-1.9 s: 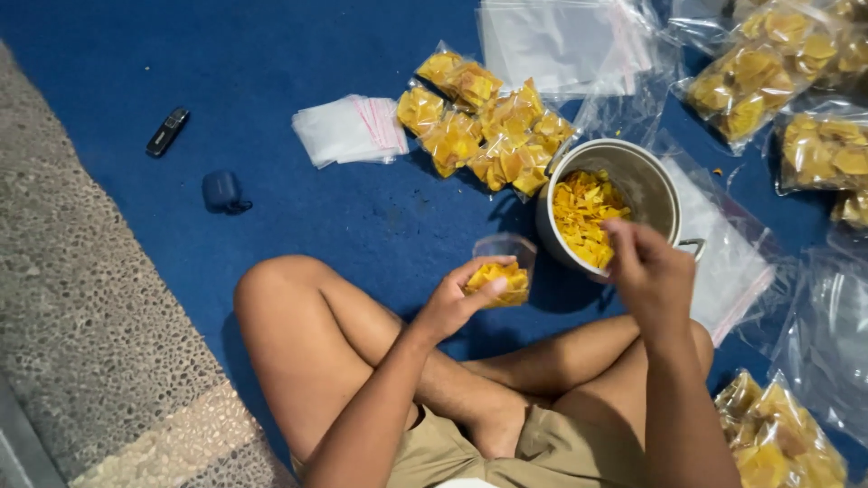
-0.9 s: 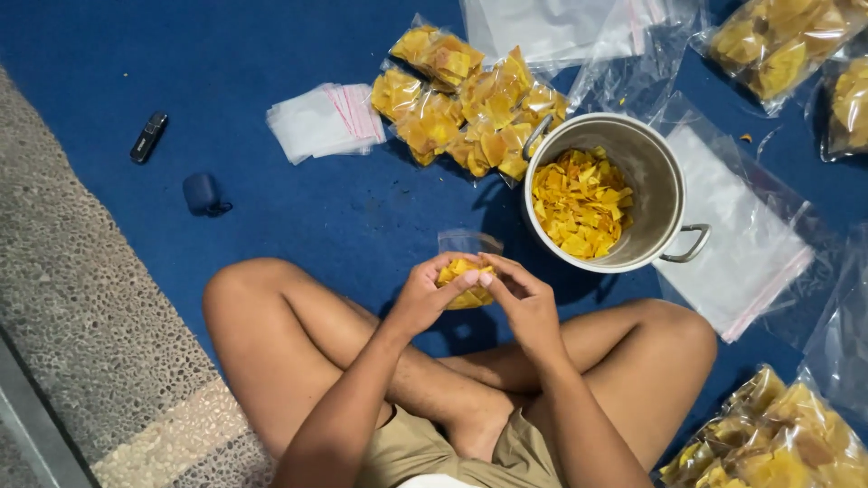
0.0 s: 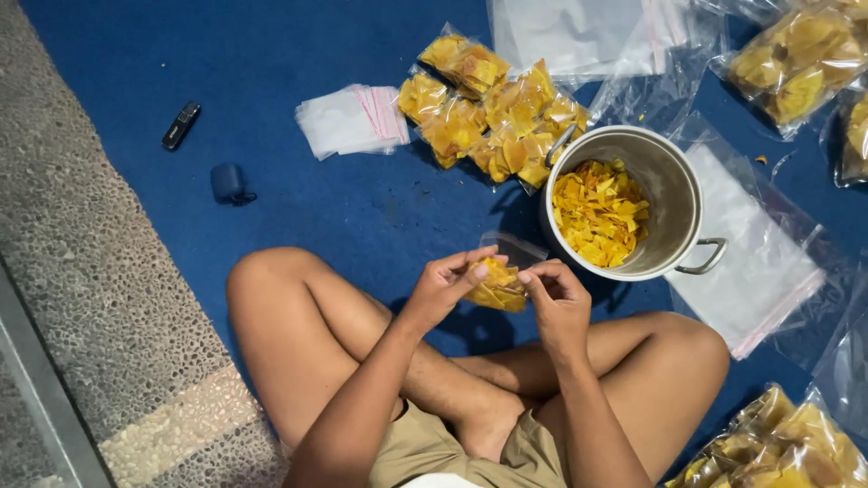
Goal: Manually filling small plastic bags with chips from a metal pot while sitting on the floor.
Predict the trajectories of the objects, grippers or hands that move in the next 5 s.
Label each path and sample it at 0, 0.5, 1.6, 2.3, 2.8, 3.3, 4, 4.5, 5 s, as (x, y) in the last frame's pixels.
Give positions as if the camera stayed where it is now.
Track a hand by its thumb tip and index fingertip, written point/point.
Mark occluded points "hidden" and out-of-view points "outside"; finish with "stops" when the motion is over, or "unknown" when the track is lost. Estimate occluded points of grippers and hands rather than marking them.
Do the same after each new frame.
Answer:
small clear bag of yellow chips: (498, 282) (492, 285) (491, 289) (470, 271) (476, 294) (481, 287) (478, 291) stops
left hand: (489, 268)/(497, 247) (470, 256)/(482, 246) (479, 258)/(480, 255) (451, 239)/(469, 226) (477, 262)/(493, 235) (472, 263)/(491, 243) (466, 269)/(493, 245) (475, 274)/(499, 252) (475, 279)/(497, 256)
right hand: (520, 273)/(525, 275) (522, 277)/(524, 270) (527, 273)/(525, 268) (525, 281)/(528, 287) (482, 260)/(473, 249) (484, 253)/(481, 246) (504, 251)/(501, 246) (491, 259)/(492, 255) (491, 259)/(498, 260)

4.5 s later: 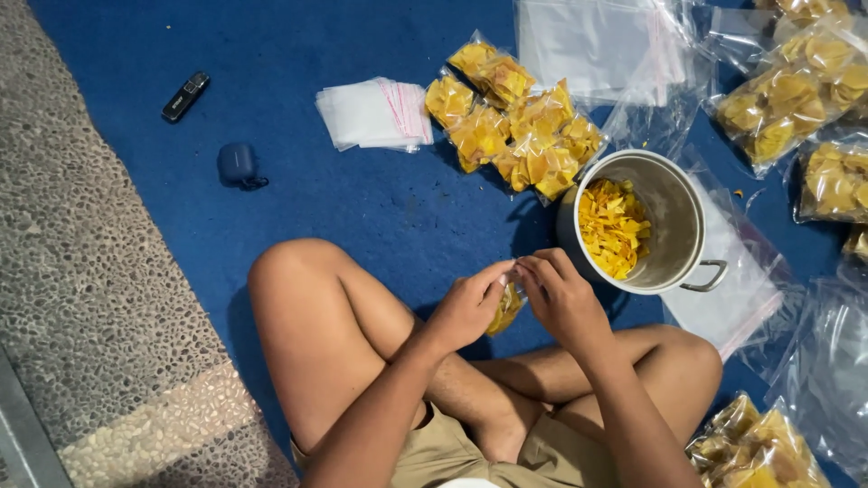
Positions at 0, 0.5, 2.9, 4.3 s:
small clear bag of yellow chips: (507, 304) (504, 305) (498, 272) (486, 272)
left hand: (497, 284)/(518, 264) (494, 289)/(511, 268) (470, 249)/(483, 231) (461, 247)/(472, 230)

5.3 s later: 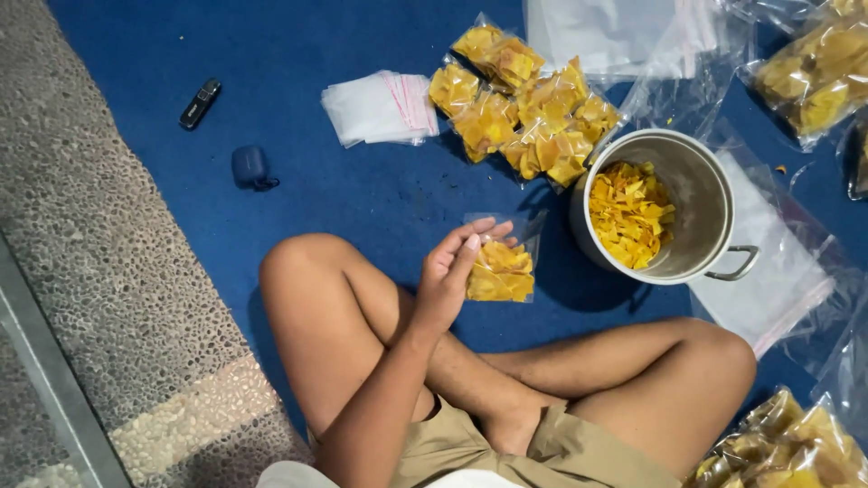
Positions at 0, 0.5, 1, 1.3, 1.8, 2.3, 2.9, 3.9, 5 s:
small clear bag of yellow chips: (500, 267) (508, 266) (500, 272) (504, 281) (519, 282) (520, 287) (519, 289) (520, 293) (527, 299)
left hand: (473, 241)/(490, 222) (477, 240)/(495, 220) (485, 245)/(500, 229) (498, 252)/(514, 241) (508, 256)/(520, 245) (500, 262)/(513, 254) (500, 264)/(512, 256) stops

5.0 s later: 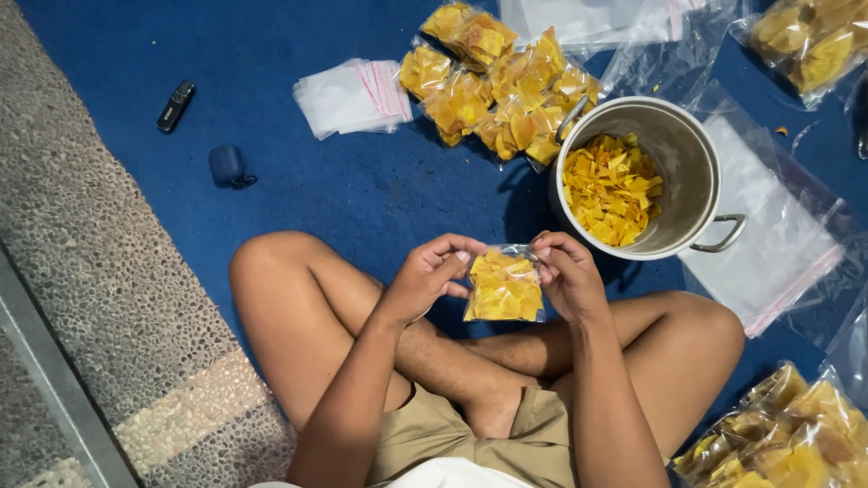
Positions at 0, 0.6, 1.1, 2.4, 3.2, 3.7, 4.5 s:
small clear bag of yellow chips: (505, 285) (502, 284) (489, 275) (453, 241) (423, 207) (518, 86) (518, 86)
left hand: (465, 254)/(477, 246) (464, 256)/(477, 255) (469, 249)/(477, 236) (438, 219)/(443, 219) (418, 197)/(414, 200) (449, 93)/(416, 62) (333, 131)/(326, 108)
right hand: (543, 251)/(540, 244) (542, 254)/(541, 253) (535, 256)/(532, 256) (529, 230)/(512, 255) (470, 290)/(512, 251) (463, 293)/(510, 256) (467, 287)/(514, 253)

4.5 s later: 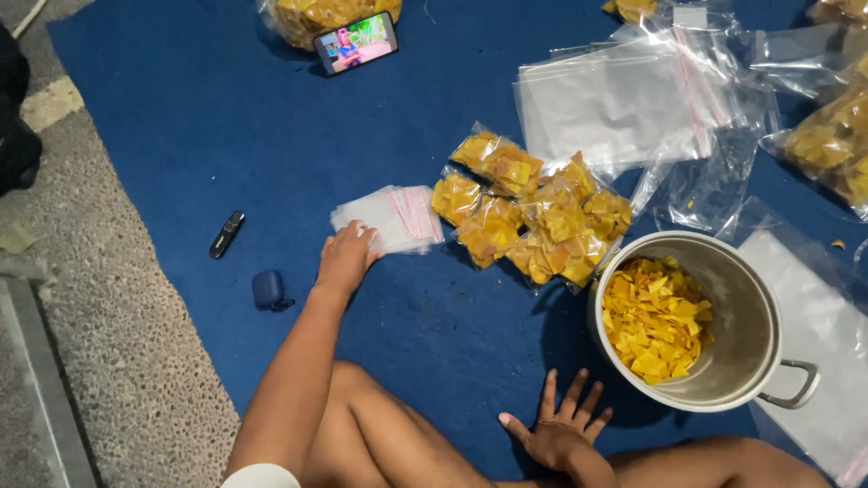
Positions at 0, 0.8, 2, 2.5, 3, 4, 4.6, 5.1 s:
small empty clear plastic bag: (384, 221) (382, 226) (448, 318) (518, 375) (520, 380) (496, 376) (486, 371) (497, 370)
left hand: (377, 254)/(373, 233) (375, 253)/(369, 253) (420, 341)/(418, 332) (491, 409)/(498, 403) (506, 420)/(513, 414) (484, 364)/(501, 366) (473, 356)/(490, 357) (490, 360)/(503, 366)
right hand: (505, 414)/(556, 375) (503, 418)/(553, 376) (543, 424)/(542, 388) (551, 399)/(532, 391) (537, 398)/(534, 385) (526, 379)/(563, 386) (524, 423)/(510, 388) (530, 425)/(506, 386)

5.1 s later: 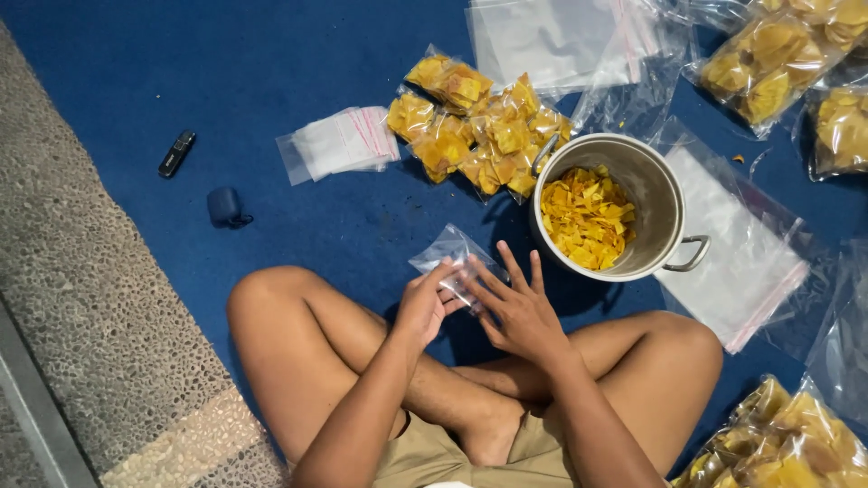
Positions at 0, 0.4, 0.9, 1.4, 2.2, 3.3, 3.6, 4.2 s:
small empty clear plastic bag: (454, 263) (460, 262) (452, 274) (449, 275) (443, 281) (449, 276) (437, 269) (441, 277)
left hand: (448, 257)/(459, 264) (450, 252)/(465, 258) (432, 256)/(440, 247) (428, 261)/(445, 249) (419, 253)/(447, 246) (445, 268)/(468, 250) (422, 255)/(455, 243) (417, 251)/(453, 245)
right hand: (485, 306)/(463, 271) (475, 299)/(467, 276) (471, 298)/(461, 283) (462, 306)/(446, 280) (444, 338)/(430, 291) (435, 353)/(439, 291) (440, 341)/(438, 289) (552, 279)/(548, 266)

